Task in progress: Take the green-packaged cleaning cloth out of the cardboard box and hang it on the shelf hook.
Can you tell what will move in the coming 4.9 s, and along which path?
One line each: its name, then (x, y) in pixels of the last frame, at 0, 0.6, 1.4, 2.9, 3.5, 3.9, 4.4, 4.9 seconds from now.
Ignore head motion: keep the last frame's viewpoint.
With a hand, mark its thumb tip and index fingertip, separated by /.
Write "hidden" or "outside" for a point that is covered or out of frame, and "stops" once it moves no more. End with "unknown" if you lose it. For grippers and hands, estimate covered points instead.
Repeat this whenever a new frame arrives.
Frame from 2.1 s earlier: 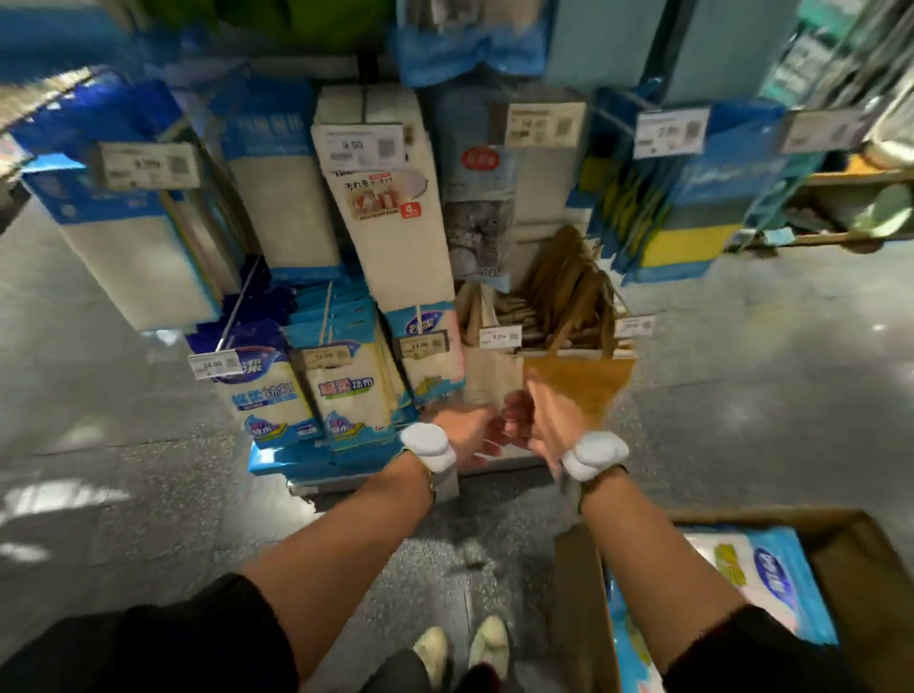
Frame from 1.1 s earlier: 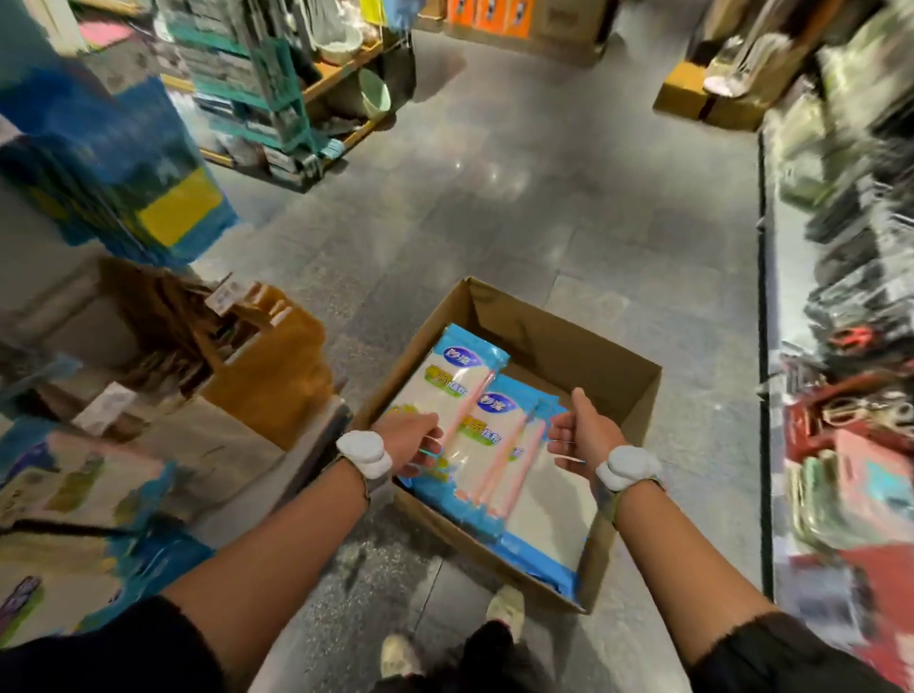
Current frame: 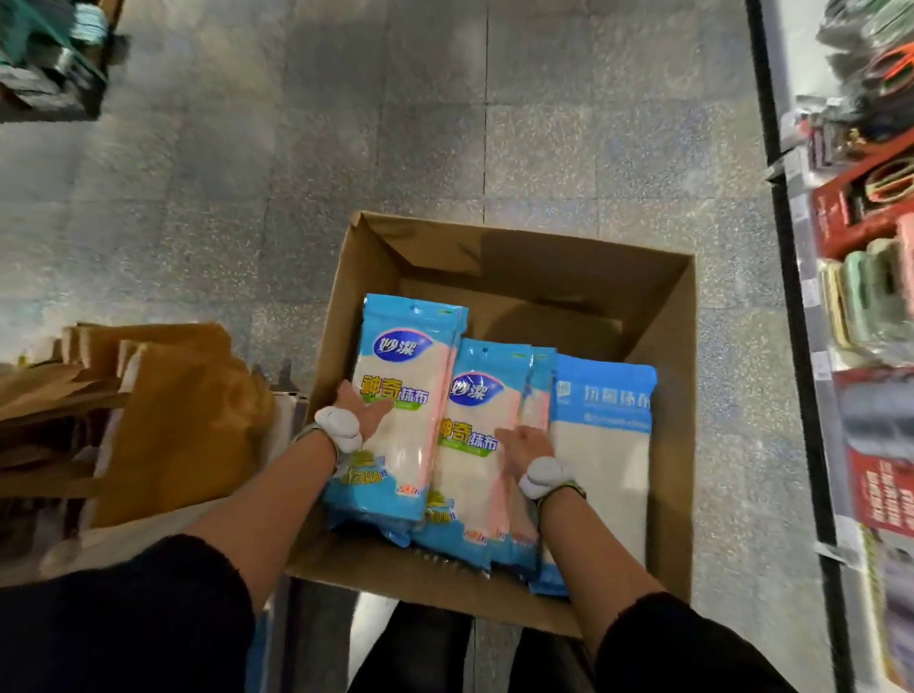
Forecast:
green-packaged cleaning cloth: (468, 450) (471, 454) (543, 405) outside outside outside outside outside
green-packaged cleaning cloth: hidden (492, 513) (610, 513) outside outside outside outside outside
green-packaged cleaning cloth: (393, 412) (412, 412) (354, 439) hidden hidden hidden hidden hidden
left hand: (392, 402)/(352, 391) (413, 399)/(387, 397) (355, 424)/(338, 410) outside outside outside outside outside
right hand: (492, 430)/(503, 442) (458, 438)/(477, 421) (558, 378)/(554, 377) outside outside outside outside outside

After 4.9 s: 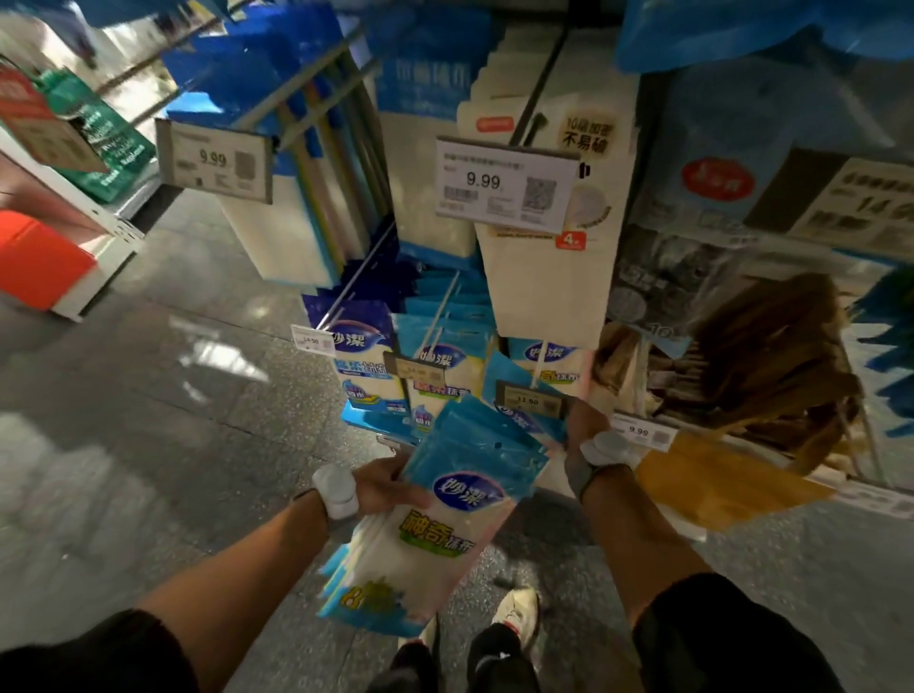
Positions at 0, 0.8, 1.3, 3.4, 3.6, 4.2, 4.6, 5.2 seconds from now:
green-packaged cleaning cloth: (528, 414) (513, 400) (513, 400) hidden hidden hidden hidden hidden
green-packaged cleaning cloth: (433, 522) (423, 517) (383, 546) (534, 415) (527, 380) stops
green-packaged cleaning cloth: hidden hidden (329, 453) (417, 512) (423, 517) (467, 481) (500, 510) (525, 442)
green-packaged cleaning cloth: hidden hidden hidden (345, 584) (353, 554) (375, 475) (368, 490) (421, 500)
left hand: (436, 507)/(440, 476) (423, 491)/(434, 473) (378, 491)/(401, 471) (430, 483)/(431, 477) (431, 488)/(437, 474) (374, 448)/(384, 438) (378, 443)/(384, 438) (427, 486)/(435, 471)
right hand: (563, 400)/(553, 409) (573, 404)/(559, 411) (480, 434)/(474, 435) (574, 402)/(561, 413) (561, 405)/(516, 421) (558, 440)/(543, 431) (584, 444)/(574, 453) (567, 414)/(554, 417)

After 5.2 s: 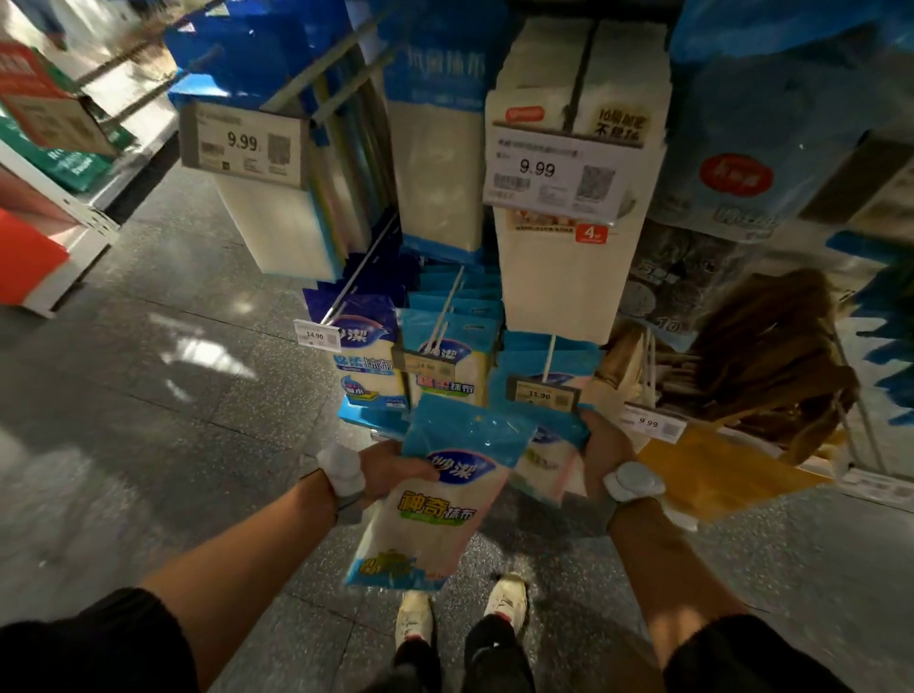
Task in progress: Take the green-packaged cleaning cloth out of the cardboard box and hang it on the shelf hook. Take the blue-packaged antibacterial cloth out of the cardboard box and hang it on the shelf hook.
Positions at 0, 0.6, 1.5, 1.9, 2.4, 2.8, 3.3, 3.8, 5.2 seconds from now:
green-packaged cleaning cloth: (540, 436) (543, 407) (548, 369) (548, 369) hidden hidden hidden hidden hidden
green-packaged cleaning cloth: (436, 496) (433, 503) (517, 485) (530, 427) (536, 401) (538, 398) (547, 395) stops
left hand: (443, 482)/(447, 466) (448, 492)/(449, 473) (483, 431)/(492, 431) (499, 386)/(500, 389) (503, 373)/(497, 403) (524, 405)/(530, 383) (500, 420)/(500, 422) (527, 537)/(512, 569) outside
right hand: (577, 408)/(563, 411) (581, 403)/(567, 398) (558, 426)/(549, 428) unknown

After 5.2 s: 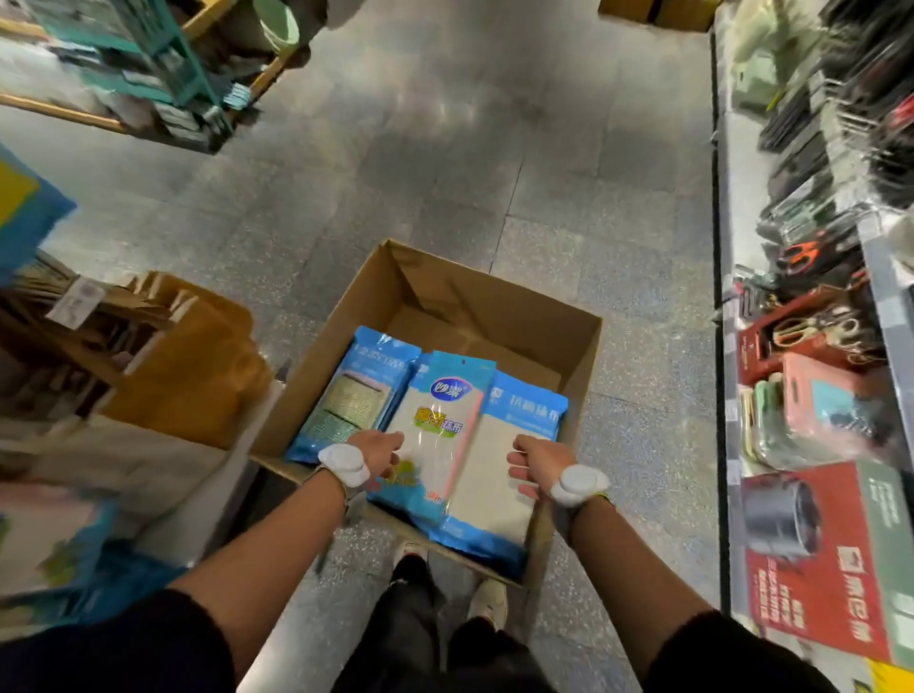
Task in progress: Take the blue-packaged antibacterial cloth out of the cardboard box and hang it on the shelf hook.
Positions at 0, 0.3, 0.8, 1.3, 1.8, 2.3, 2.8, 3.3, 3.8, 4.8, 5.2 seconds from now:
green-packaged cleaning cloth: (433, 433) (433, 433) (425, 420) (434, 393) (488, 450) (478, 442) (479, 411) (398, 467) (207, 571) outside outside
blue-packaged antibacterial cloth: (500, 472) (500, 472) (500, 472) (500, 472) (500, 472) (536, 440) (420, 422) (316, 422) (88, 515) outside outside
left hand: (401, 442)/(397, 456) (402, 426)/(393, 437) (423, 419)/(398, 424) (428, 390)/(423, 390) (494, 425)/(479, 442) (483, 421)/(474, 438) (440, 367)/(458, 386) (362, 434)/(376, 425) (73, 544)/(159, 519) outside outside
right hand: (515, 446)/(516, 447) (468, 431)/(461, 439) (435, 421)/(434, 432) (485, 409)/(478, 417) (510, 432)/(528, 453) (502, 424)/(515, 454) (502, 392)/(502, 393) (423, 392)/(418, 387) (178, 403)/(212, 400) outside outside

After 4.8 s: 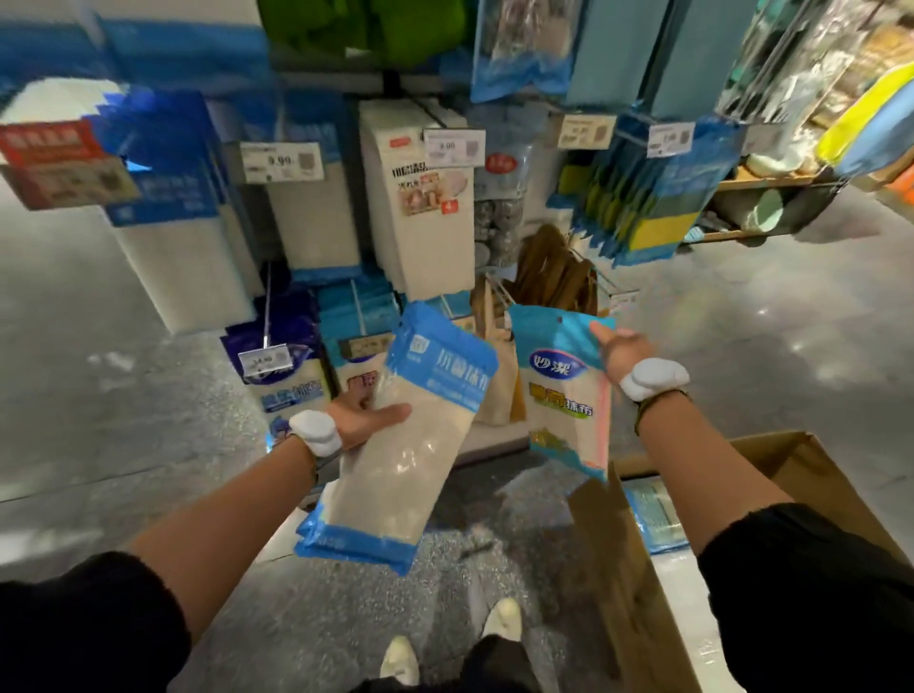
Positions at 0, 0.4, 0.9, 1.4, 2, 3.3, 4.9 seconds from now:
green-packaged cleaning cloth: (563, 389) (537, 361) (496, 360) (463, 339) (425, 347) stops
blue-packaged antibacterial cloth: (407, 440) (430, 444) (449, 422) (430, 416) (450, 372) (314, 326) (270, 230)
blue-packaged antibacterial cloth: (314, 526) (327, 511) hidden hidden hidden (224, 368) (257, 272)
left hand: (418, 409)/(401, 399) (425, 438)/(411, 426) (439, 432)/(416, 410) (426, 423)/(394, 413) (436, 382)/(416, 377) (239, 319)/(240, 341) (283, 283)/(247, 188)
right hand: (595, 324)/(599, 336) (555, 324)/(551, 335) (501, 337)/(497, 344) (473, 322)/(472, 331) (480, 283)/(470, 310) (373, 215)/(373, 231) (344, 164)/(337, 186)

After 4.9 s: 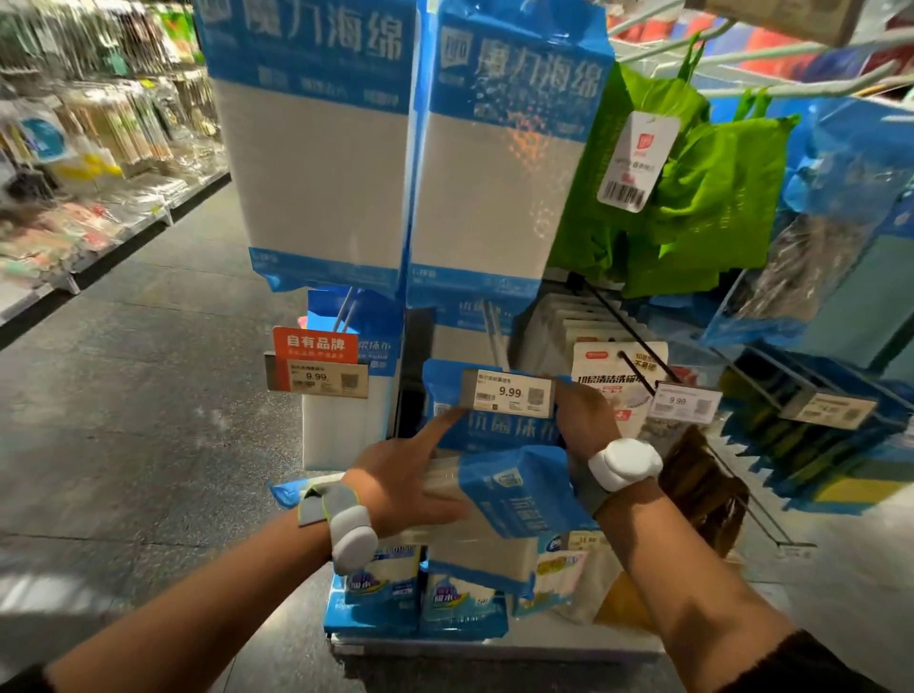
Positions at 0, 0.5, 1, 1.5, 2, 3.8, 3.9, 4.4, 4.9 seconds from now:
blue-packaged antibacterial cloth: (486, 464) (482, 363) (483, 351) (483, 347) (483, 347) hidden hidden hidden hidden
blue-packaged antibacterial cloth: (450, 493) (434, 494) (425, 515) (457, 541) (493, 472) (474, 366) (474, 366) (474, 366) hidden
left hand: (470, 508)/(466, 404) (444, 475)/(427, 449) (426, 478)/(423, 464) (440, 458)/(442, 461) (469, 387)/(483, 389) (482, 430)/(483, 429) (507, 436)/(509, 448) (708, 578)/(706, 612) outside
right hand: (551, 381)/(533, 395) (517, 314)/(517, 324) (528, 316)/(512, 341) (495, 422)/(489, 417) (550, 383)/(527, 388) (521, 401)/(511, 404) (529, 411)/(515, 420) (780, 564)/(751, 599) outside

